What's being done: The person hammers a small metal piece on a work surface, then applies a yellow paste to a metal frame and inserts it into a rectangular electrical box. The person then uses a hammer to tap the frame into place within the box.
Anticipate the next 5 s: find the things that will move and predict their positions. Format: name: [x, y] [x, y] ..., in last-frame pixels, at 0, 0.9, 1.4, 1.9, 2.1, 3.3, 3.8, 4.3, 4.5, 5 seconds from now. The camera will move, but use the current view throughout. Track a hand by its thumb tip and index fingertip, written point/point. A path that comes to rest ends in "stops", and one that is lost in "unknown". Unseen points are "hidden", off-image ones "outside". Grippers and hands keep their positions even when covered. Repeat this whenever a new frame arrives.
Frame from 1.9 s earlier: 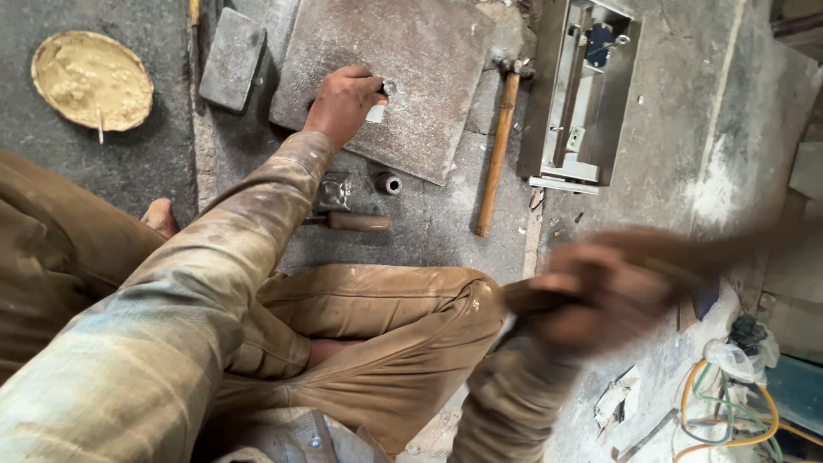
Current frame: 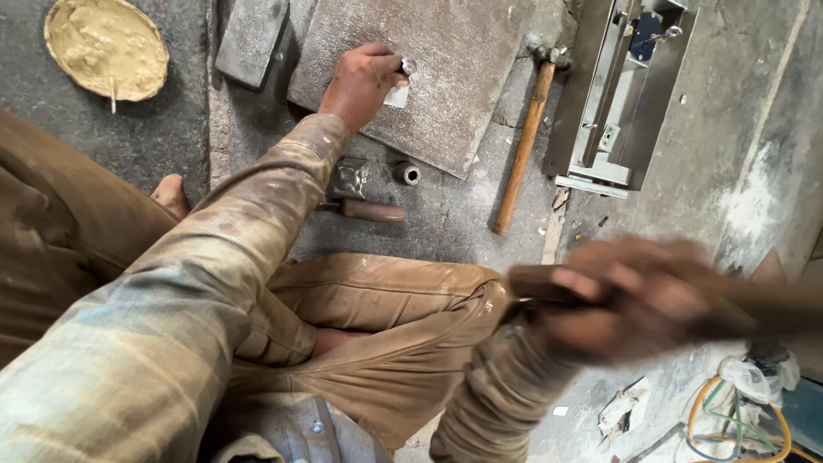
ball-peen hammer with dark wooden handle: [733, 306] [478, 153] [474, 151] [481, 139] [473, 169] [476, 169] [476, 169] [717, 296] [516, 187] [490, 179]
short steel punch: [405, 68] [411, 65] [414, 66] [417, 72] [408, 73] [428, 68] [431, 69] [434, 81] [444, 80] [429, 74]
left hand: [399, 69]/[400, 63] [412, 76]/[405, 68] [415, 78]/[407, 67] [412, 79]/[404, 69] [406, 75]/[405, 59] [428, 76]/[422, 71] [429, 76]/[421, 74] [427, 79]/[425, 77] [431, 80]/[435, 72] [428, 82]/[418, 76]
right hand: [645, 291]/[639, 270] [448, 195]/[495, 163] [442, 195]/[493, 159] [456, 202]/[478, 176] [447, 209]/[493, 169] [452, 201]/[493, 164] [452, 201]/[493, 164] [591, 251]/[663, 246] [471, 200]/[520, 164] [459, 212]/[506, 182]

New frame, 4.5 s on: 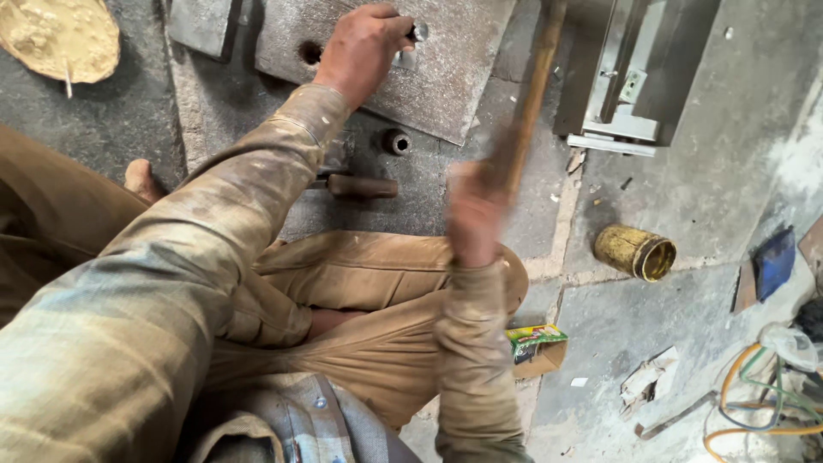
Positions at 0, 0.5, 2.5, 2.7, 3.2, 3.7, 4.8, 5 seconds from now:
ball-peen hammer with dark wooden handle: [504, 148] [478, 142] [471, 136] [473, 137] [473, 135] [471, 129] [523, 151] [502, 162]
short steel punch: [417, 33] [399, 28] hidden [398, 43] [397, 42] [402, 37] [391, 35] [394, 31]
left hand: [402, 34]/[405, 24] [400, 37]/[388, 32] [393, 18]/[384, 28] [397, 24]/[383, 38] [401, 30]/[386, 37] [407, 34]/[386, 36] [404, 39]/[381, 47] [408, 35]/[385, 36]
right hand: [455, 168]/[507, 120] [446, 182]/[498, 144] [449, 174]/[490, 132] [449, 174]/[490, 132] [450, 173]/[491, 131] [447, 174]/[488, 131] [466, 222]/[534, 178] [456, 229]/[513, 183]

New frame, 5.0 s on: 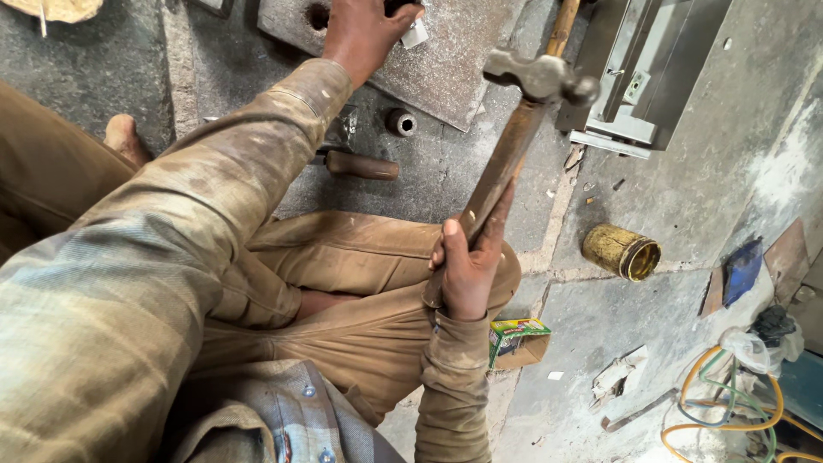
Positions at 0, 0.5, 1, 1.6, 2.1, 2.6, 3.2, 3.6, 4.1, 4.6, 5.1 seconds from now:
ball-peen hammer with dark wooden handle: [504, 161] [476, 150] [492, 123] [489, 119] [481, 116] [519, 136] [485, 172] [502, 196] [480, 219] [508, 235] [508, 226]
short steel punch: [404, 6] [401, 9] [404, 15] [396, 9] [397, 10] [408, 14] [414, 29] outside [380, 175] [367, 146] [357, 124]
small flat metal plate: [414, 33] [414, 33] [414, 33] [414, 33] [414, 33] [414, 33] [425, 35] [401, 30] [407, 204] [476, 245] [535, 233]
left hand: [419, 13]/[393, 10] [417, 18]/[399, 3] [420, 26]/[401, 8] [411, 11]/[382, 19] [417, 15]/[390, 8] [419, 19]/[405, 6] [426, 34]/[415, 4] [389, 11]/outside [412, 182]/[424, 166] [400, 109]/[399, 75] [429, 27]/outside
right hand: [449, 225]/[513, 184] [444, 209]/[509, 160] [468, 157]/[524, 100] [451, 169]/[505, 125] [443, 168]/[497, 120] [480, 148]/[536, 90] [453, 196]/[503, 160] [468, 215]/[519, 180] [467, 214]/[487, 190] [464, 242]/[467, 227] [514, 224]/[520, 210]

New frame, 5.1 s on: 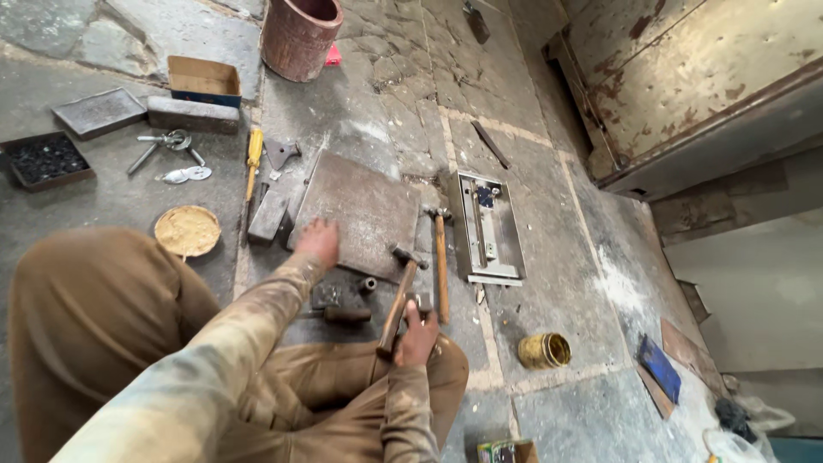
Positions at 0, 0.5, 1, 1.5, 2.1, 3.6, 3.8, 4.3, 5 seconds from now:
ball-peen hammer with dark wooden handle: [400, 296] [400, 296] [396, 308] [371, 273] [328, 222] [341, 238] [337, 220] [322, 224] [350, 285]
small flat metal plate: [422, 304] [425, 297] [358, 215] [313, 204] [307, 204] [314, 205] [316, 210] [312, 212] [308, 214]
left hand: [334, 241]/[334, 225] [334, 182]/[333, 185] [346, 214]/[355, 211] [307, 204]/[293, 200] [297, 206]/[292, 201] [298, 203]/[303, 198] [308, 213]/[300, 206] [309, 221]/[295, 205] [297, 218]/[301, 206]
right hand: [409, 304]/[411, 300] [417, 299]/[417, 295] [384, 294]/[408, 282] [358, 299]/[375, 285] [330, 247]/[346, 219] [337, 272]/[356, 246] [336, 260]/[354, 231] [327, 253]/[340, 226] [495, 295]/[492, 293]

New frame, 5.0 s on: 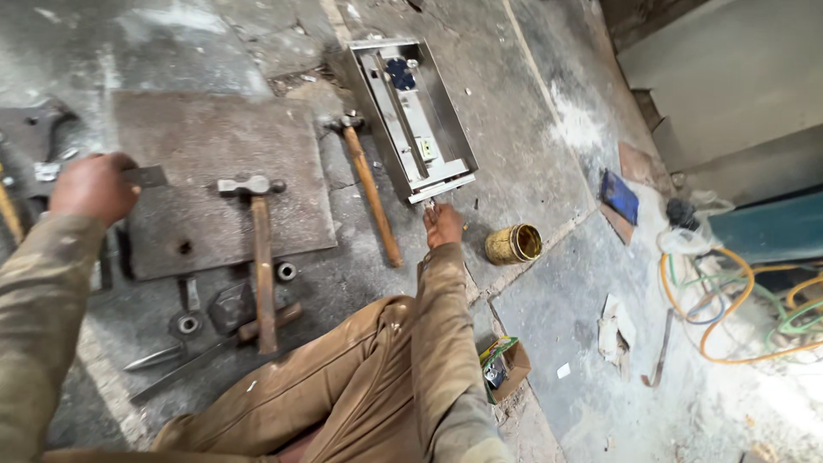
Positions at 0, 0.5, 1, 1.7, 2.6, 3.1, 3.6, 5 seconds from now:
small flat metal plate: [145, 176] [75, 172] [201, 145] hidden [342, 432] [450, 403] [454, 411] [187, 274]
rectangular steel box: [411, 118] [397, 126] [406, 180] [449, 417] outside outside stops
left hand: [133, 186]/[130, 164] [103, 166]/[92, 163] [233, 164]/[221, 144] [132, 395]/[124, 322] [351, 443]/[346, 417] [452, 405]/[448, 389] [448, 407]/[441, 400] [168, 276]/[152, 266]
right hand: [441, 196]/[436, 193] [428, 182]/[419, 188] [429, 245]/[431, 235] [446, 410]/[391, 396] [456, 439]/[431, 428] outside outside [502, 256]/[546, 228]

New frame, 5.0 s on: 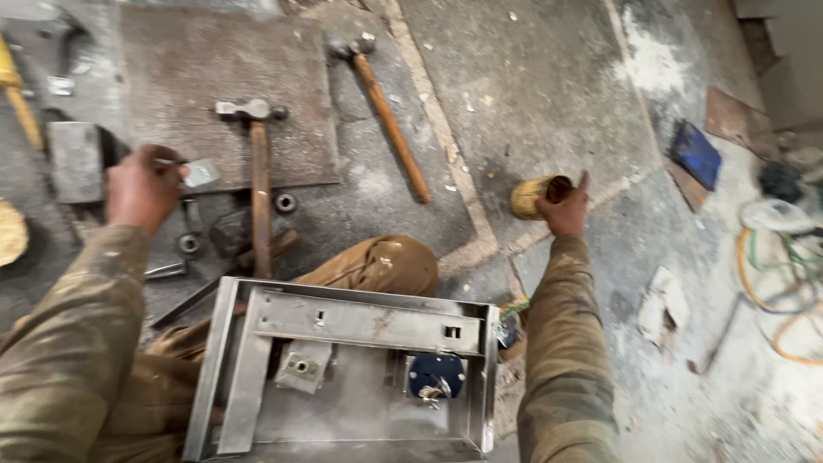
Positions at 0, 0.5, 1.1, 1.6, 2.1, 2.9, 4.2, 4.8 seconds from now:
rectangular steel box: [345, 376] [345, 376] [345, 376] [338, 368] [329, 369] [326, 361] [336, 423] [336, 423]
L-shaped metal frame: [334, 322] [334, 322] [334, 322] [334, 322] [335, 325] [329, 305] [243, 409] [282, 377]
yellow grease jar: [541, 198] [478, 258] stops
right hand: [531, 199]/[586, 170] [480, 294]/[491, 248] [487, 290]/[492, 265] [364, 368]/[386, 311] [371, 350]/[377, 315] [393, 355]/[457, 311] [365, 308]/[281, 321] [365, 304]/[322, 313]

